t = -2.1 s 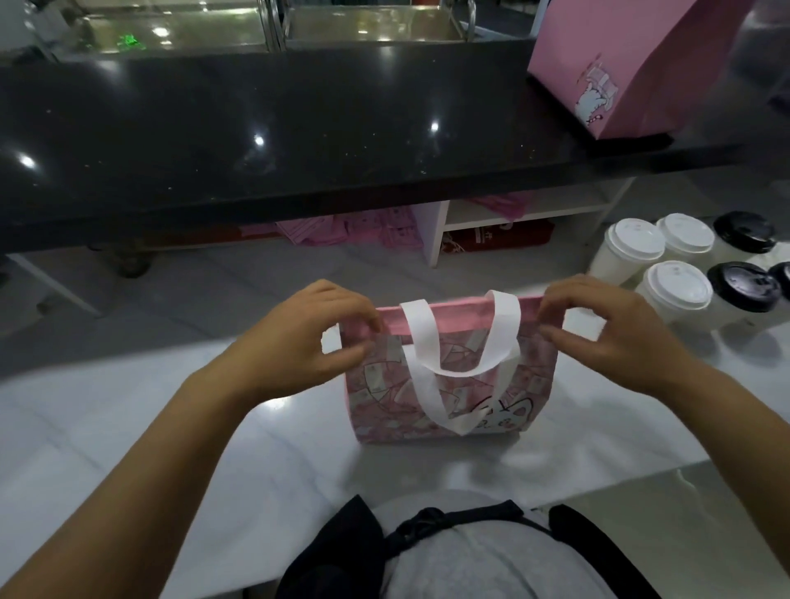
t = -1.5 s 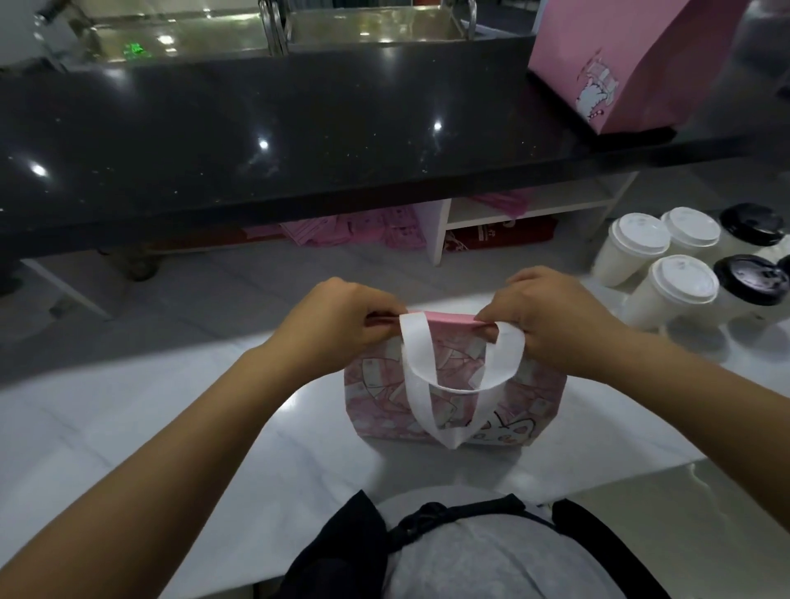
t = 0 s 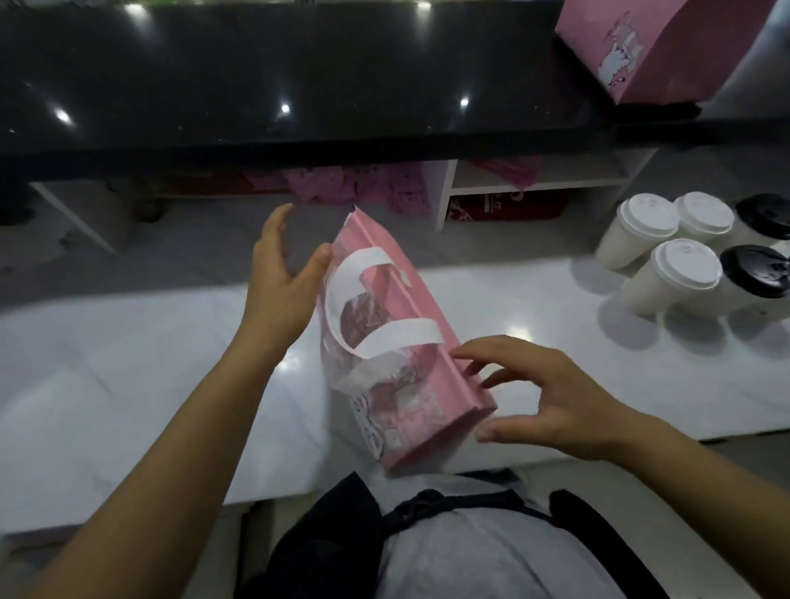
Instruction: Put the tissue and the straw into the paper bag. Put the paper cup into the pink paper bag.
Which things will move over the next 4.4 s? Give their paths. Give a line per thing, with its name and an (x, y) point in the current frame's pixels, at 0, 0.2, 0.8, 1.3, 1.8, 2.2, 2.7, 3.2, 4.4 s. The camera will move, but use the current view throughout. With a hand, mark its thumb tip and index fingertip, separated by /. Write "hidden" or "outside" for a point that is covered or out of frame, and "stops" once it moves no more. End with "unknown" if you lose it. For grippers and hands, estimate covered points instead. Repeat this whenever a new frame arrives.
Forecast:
pink cat-print bag with white handles: (397, 346) (394, 342) (396, 335) (434, 269) (577, 18) (590, 36) (572, 7) (563, 12) (563, 12)
left hand: (328, 243)/(292, 204) (297, 315)/(286, 295) (326, 371)/(360, 367) (369, 317)/(416, 306) (516, 11)/(581, 11) (615, 45)/outside (594, 56)/outside (569, 89)/outside unknown
right hand: (474, 417)/(451, 353) (486, 332)/(467, 325) (449, 313)/(424, 307) (514, 251)/(477, 234) outside (633, 104)/outside (632, 45)/outside (592, 137)/(632, 60) unknown

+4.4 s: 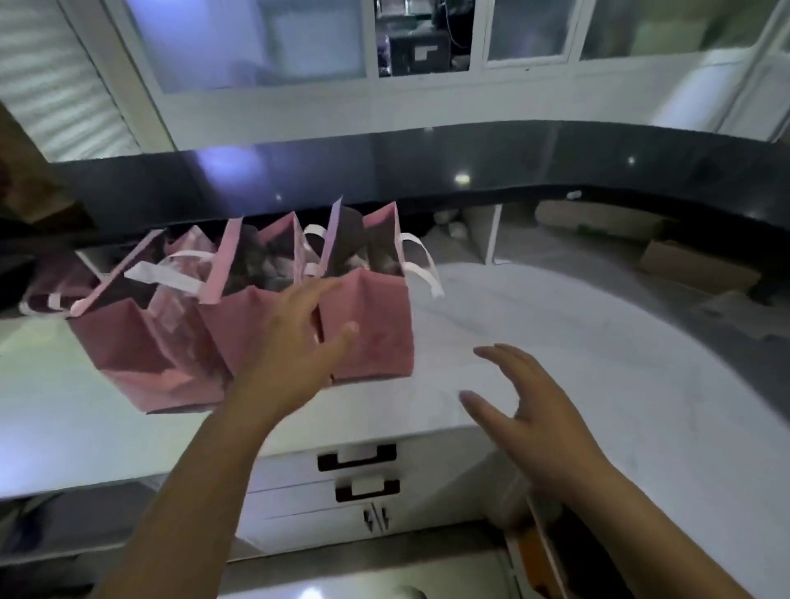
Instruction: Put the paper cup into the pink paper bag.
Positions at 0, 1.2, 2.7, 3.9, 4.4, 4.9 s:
pink cat-print bag with white handles: (367, 303) outside hidden hidden hidden hidden
left hand: (355, 332)/(348, 286) outside unknown
right hand: (462, 397)/(473, 347) outside unknown

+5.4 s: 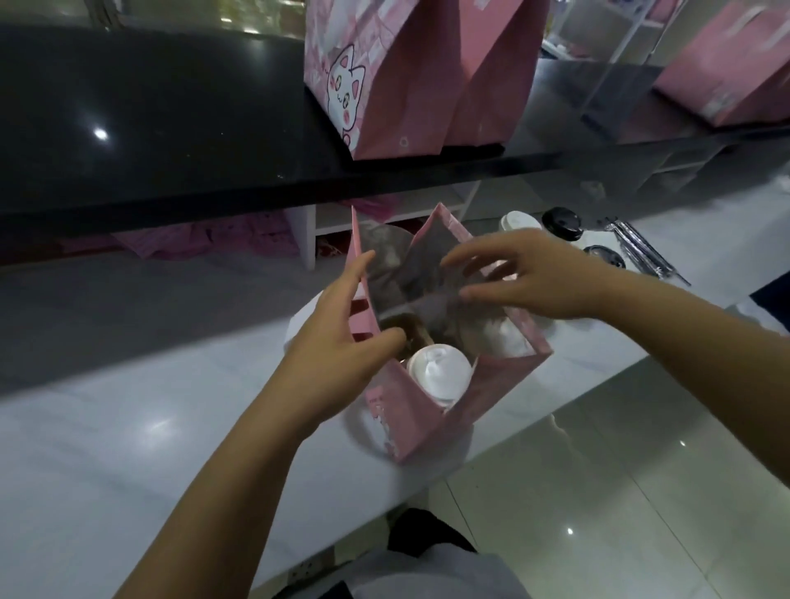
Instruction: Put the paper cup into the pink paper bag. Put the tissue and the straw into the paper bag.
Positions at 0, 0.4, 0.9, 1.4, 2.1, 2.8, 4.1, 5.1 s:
pink cat-print bag with white handles: (438, 336) (492, 312) (517, 301) (494, 321) (458, 319) (450, 326) (431, 331) (431, 331)
paper cup with white lid: (518, 279) (516, 280) (508, 283) (555, 179) (401, 315) (401, 333) hidden hidden
left hand: (414, 327)/(386, 240) (475, 317)/(460, 250) (523, 350)/(500, 288) (525, 361)/(484, 281) (524, 392)/(431, 275) (512, 390)/(433, 270) (709, 418)/(688, 351) (648, 261)/(646, 243)
right hand: (464, 288)/(444, 263) (536, 290)/(516, 253) (534, 286)/(501, 261) (614, 213)/(591, 138) (434, 314)/(374, 305) (429, 333)/(375, 318) outside/(781, 370) (765, 282)/(757, 268)

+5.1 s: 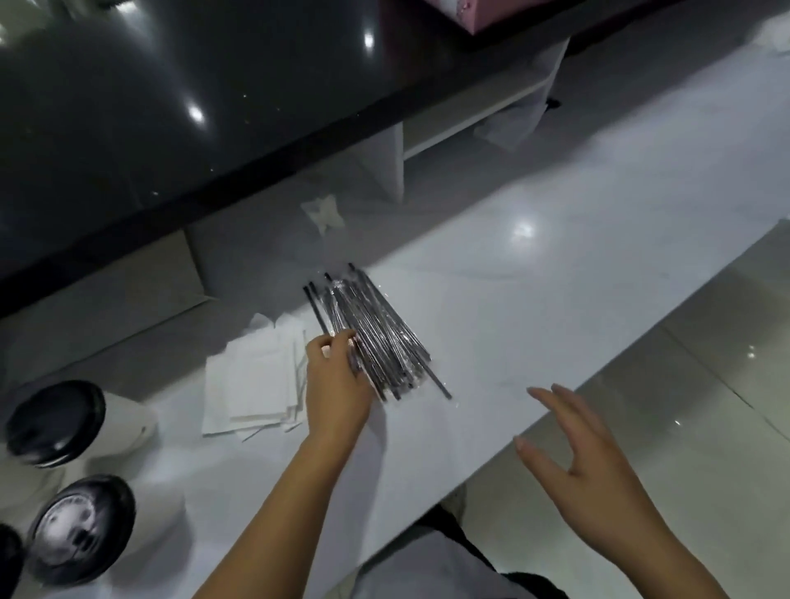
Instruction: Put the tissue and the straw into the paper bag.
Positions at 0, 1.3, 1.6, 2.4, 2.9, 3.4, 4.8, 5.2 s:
wrapped black straws: (331, 333) (449, 286) (447, 272) (436, 328) (437, 343) (420, 357) (423, 331) (436, 315)
white tissue: (257, 380) (257, 380) (257, 380) (257, 380) (254, 377) (373, 353) (403, 340) (413, 335)
white tissue: hidden hidden hidden hidden hidden (251, 367) (258, 359) (385, 310)
left hand: (353, 376)/(356, 333) (462, 338)/(456, 331) (474, 337)/(473, 323) (270, 391)/(232, 390) (236, 391)/(230, 387) (355, 371)/(349, 366) (253, 377)/(235, 376) (364, 326)/(343, 280)
right hand: (518, 443)/(524, 392) (451, 284)/(440, 290) (446, 265)/(438, 277) (428, 305)/(426, 305) (433, 320)/(429, 321) (411, 356)/(409, 358) (420, 325)/(402, 311) (430, 309)/(417, 298)

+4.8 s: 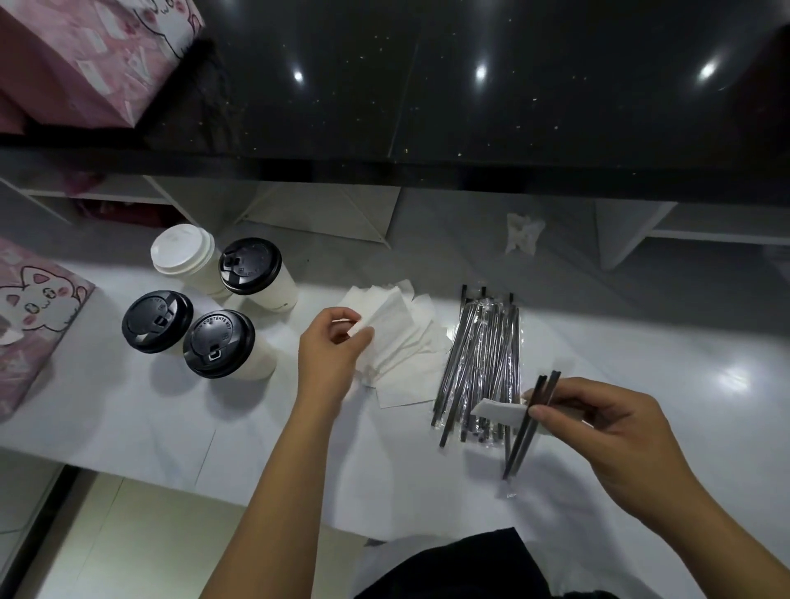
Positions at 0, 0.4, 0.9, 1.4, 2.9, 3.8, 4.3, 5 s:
wrapped black straws: (531, 424) (559, 430) (588, 431) (573, 451) (617, 541) outside outside outside
white tissue: (506, 413) (519, 423) (570, 435) (567, 450) (628, 529) outside outside outside
white tissue: (383, 324) (511, 382) (569, 435) (560, 448) (664, 547) outside outside outside
left hand: (370, 331)/(359, 321) (481, 372)/(494, 321) (550, 384)/(575, 374) (545, 416)/(564, 391) (608, 525)/(631, 472) outside outside outside
right hand: (533, 414)/(526, 392) (554, 416)/(550, 399) (586, 402)/(589, 381) (586, 417)/(584, 401) (639, 448)/(598, 437) outside outside outside

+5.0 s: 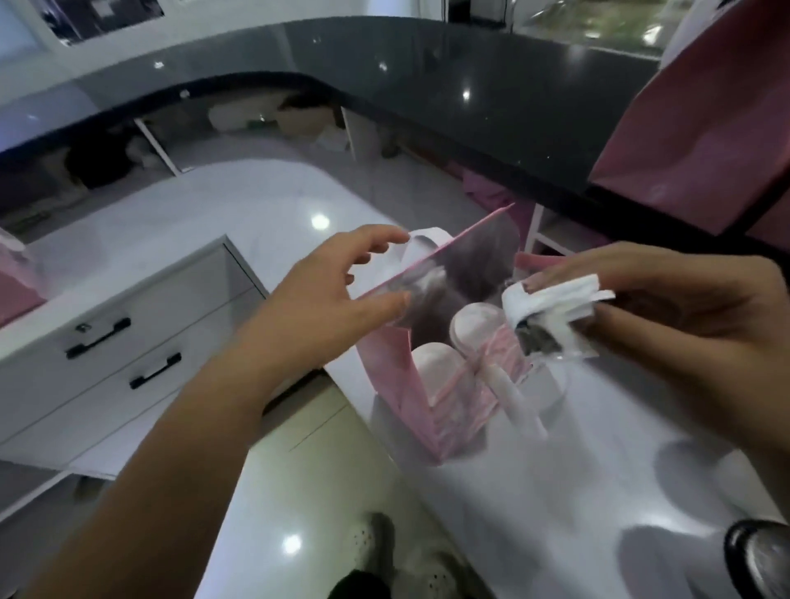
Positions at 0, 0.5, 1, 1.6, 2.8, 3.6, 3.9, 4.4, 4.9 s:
pink cat-print bag with white handles: (447, 346) (450, 340) (422, 302) (380, 271) (431, 350) (424, 339) (425, 329) (413, 344) (406, 351)
wrapped black straws: (537, 333) (398, 283) (384, 281) (353, 254) hidden hidden hidden hidden hidden
white tissue: (558, 306) (424, 272) (399, 280) hidden hidden hidden hidden hidden hidden
white tissue: (558, 300) (424, 270) (400, 278) hidden hidden hidden hidden hidden hidden
left hand: (418, 294)/(415, 232) (407, 238)/(429, 222) (396, 211)/(420, 197) (389, 191)/(407, 174) (343, 392)/(371, 316) (370, 284)/(376, 274) (378, 273)/(366, 258) (366, 282)/(379, 279) (368, 300)/(378, 283)
right hand: (570, 309)/(543, 285) (436, 262)/(430, 261) (401, 289)/(399, 283) (615, 230)/(581, 250) (521, 434)/(533, 374) (528, 324)/(529, 309) (532, 313)/(529, 306) (539, 339)/(524, 311) (519, 369)/(517, 345)

